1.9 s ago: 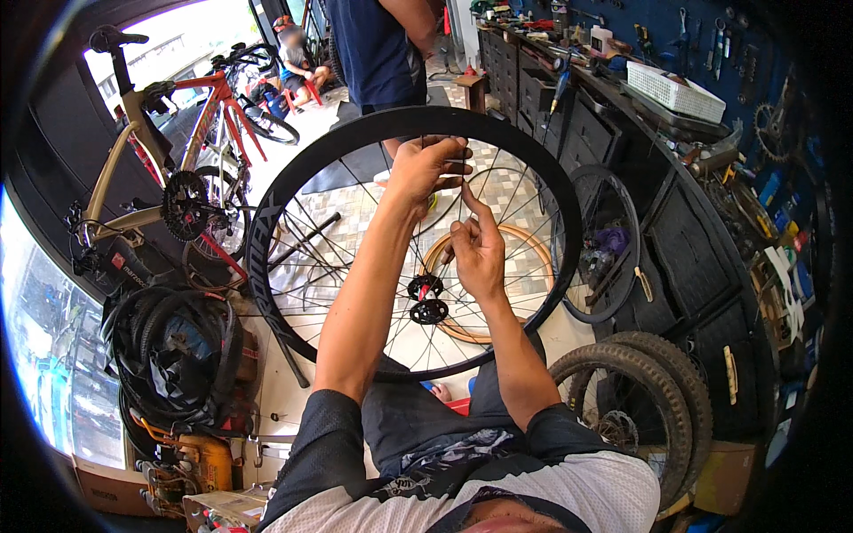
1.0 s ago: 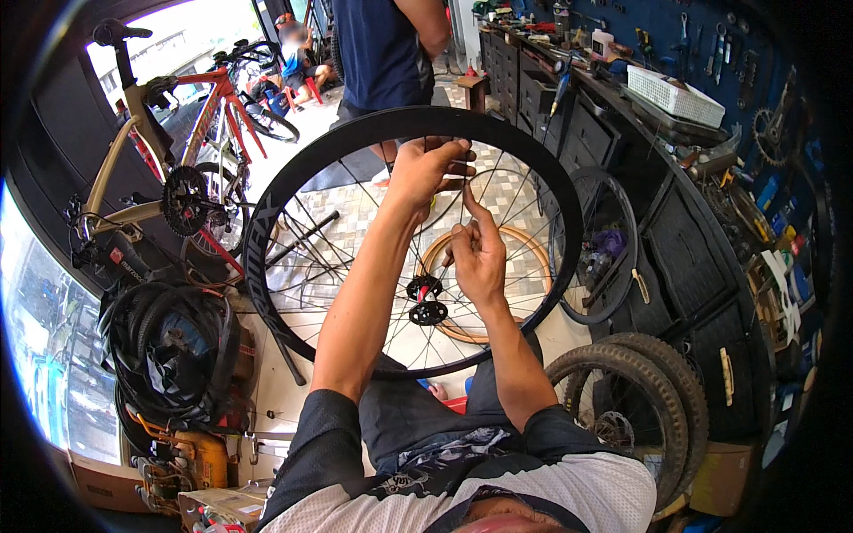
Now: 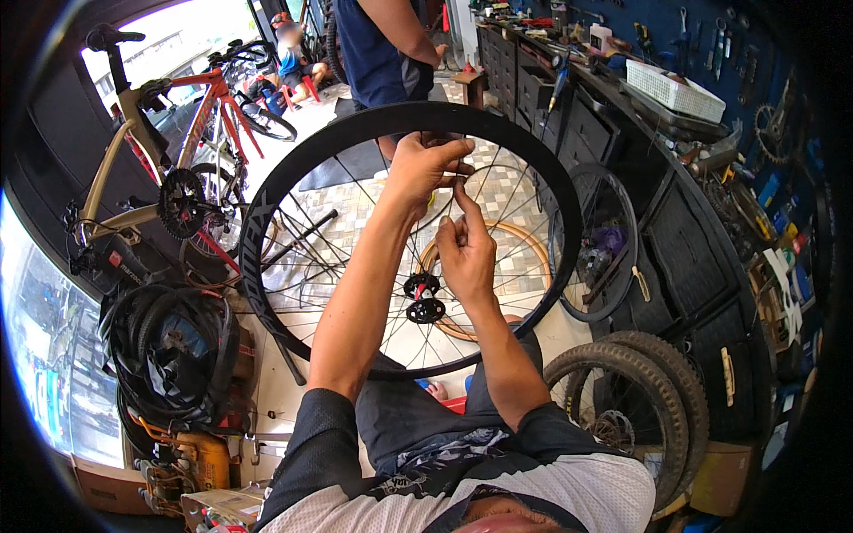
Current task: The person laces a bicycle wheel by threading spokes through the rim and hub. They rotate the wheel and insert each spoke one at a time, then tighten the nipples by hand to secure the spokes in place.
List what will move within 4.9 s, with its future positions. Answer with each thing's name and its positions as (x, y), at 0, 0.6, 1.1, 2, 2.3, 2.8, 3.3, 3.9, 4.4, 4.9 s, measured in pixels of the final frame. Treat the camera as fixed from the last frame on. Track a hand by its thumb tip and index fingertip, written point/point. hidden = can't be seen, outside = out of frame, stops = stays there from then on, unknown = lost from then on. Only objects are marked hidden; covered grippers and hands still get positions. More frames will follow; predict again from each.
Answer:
left hand: (465, 140)/(463, 143) (459, 140)/(456, 139) (459, 145)/(459, 143) (468, 148)/(457, 149) (472, 144)/(468, 146) (453, 139)/(443, 143) (463, 137)/(453, 137) (450, 138)/(447, 139) (446, 140)/(445, 137) (452, 165)/(406, 131)
right hand: (442, 222)/(457, 183) (433, 224)/(451, 184) (435, 231)/(451, 190) (437, 228)/(454, 188) (437, 229)/(457, 187) (301, 133)/(275, 54) (447, 230)/(460, 229) (421, 220)/(423, 219) (422, 224)/(426, 223) (545, 237)/(558, 223)

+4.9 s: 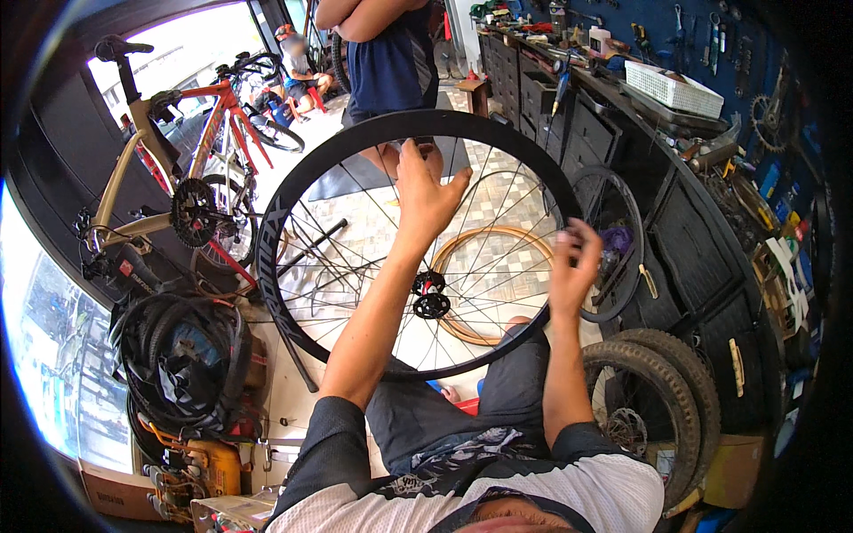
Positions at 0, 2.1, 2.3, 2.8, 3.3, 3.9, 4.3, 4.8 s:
thin black spoke: hidden (420, 241) (415, 241) (407, 219) (405, 215) (409, 215) (404, 213) (400, 225)
left hand: (464, 169)/(418, 137) (436, 285)/(428, 279) (440, 291)/(430, 294) (444, 294)/(436, 292) (438, 292)/(433, 290) (445, 291)/(434, 290) (440, 291)/(433, 294) (441, 297)/(438, 291)
right hand: (554, 236)/(567, 223) (419, 239)/(424, 225) (412, 243)/(411, 236) (395, 231)/(410, 227) (399, 226)/(397, 222) (395, 231)/(414, 220) (395, 227)/(394, 217) (397, 240)/(399, 238)

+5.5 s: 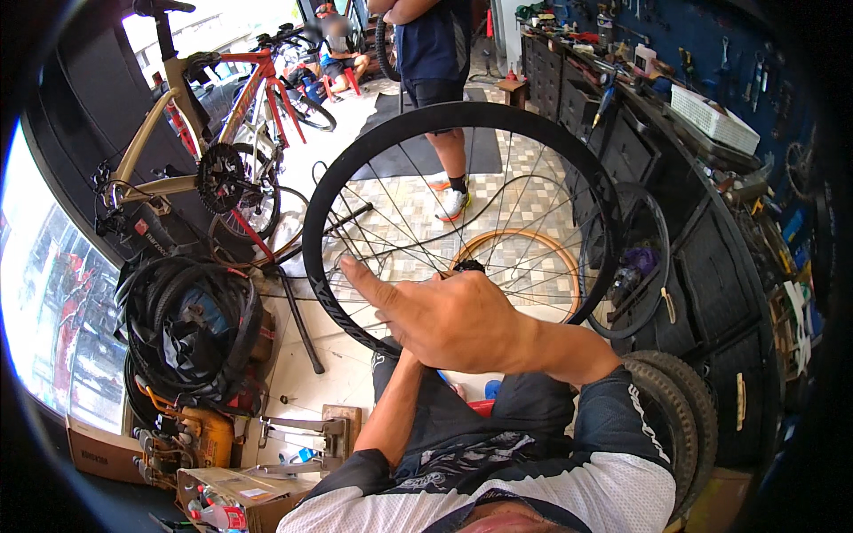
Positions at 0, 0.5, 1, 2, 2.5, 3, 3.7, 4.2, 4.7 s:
thin black spoke: hidden hidden (497, 208) (489, 214) (488, 212) (497, 195) (532, 167) stops
left hand: (481, 304)/(477, 286) (469, 300)/(459, 291) (467, 289)/(458, 288) (465, 287)/(457, 285) (471, 292)/(461, 290) (472, 290)/(459, 289) (475, 293)/(466, 292) stops
right hand: (390, 356)/(354, 293) (491, 231)/(493, 218) (492, 196)/(497, 194) (481, 211)/(482, 206) (482, 201)/(483, 200) (482, 187)/(492, 186) (512, 136)/(510, 145) stops

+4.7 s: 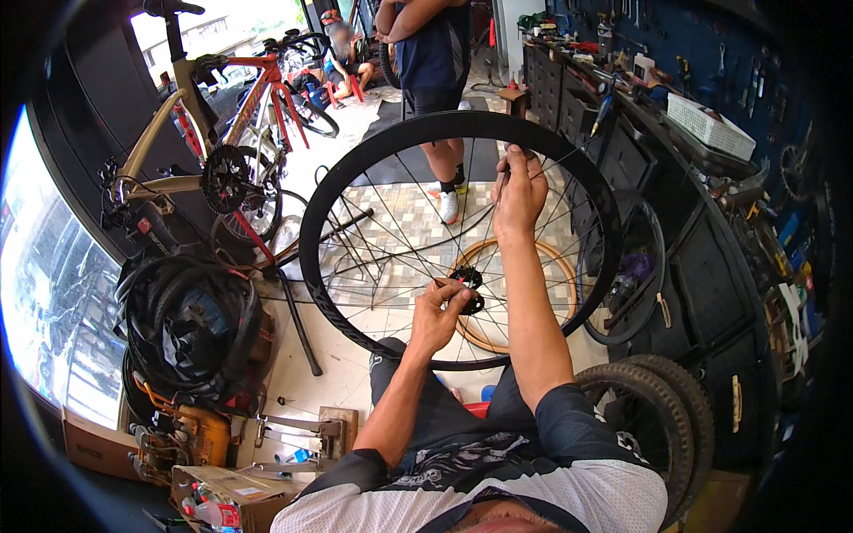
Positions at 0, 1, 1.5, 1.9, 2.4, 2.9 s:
left hand: (474, 297)/(468, 294) (476, 296)/(465, 294) (474, 295)/(470, 293) (474, 296)/(467, 294) (473, 300)/(466, 293) (439, 259)/(433, 264)
right hand: (513, 146)/(508, 153) (513, 144)/(508, 154) (514, 144)/(510, 152) (508, 145)/(505, 151) (474, 230)/(470, 216) (523, 255)/(525, 222)

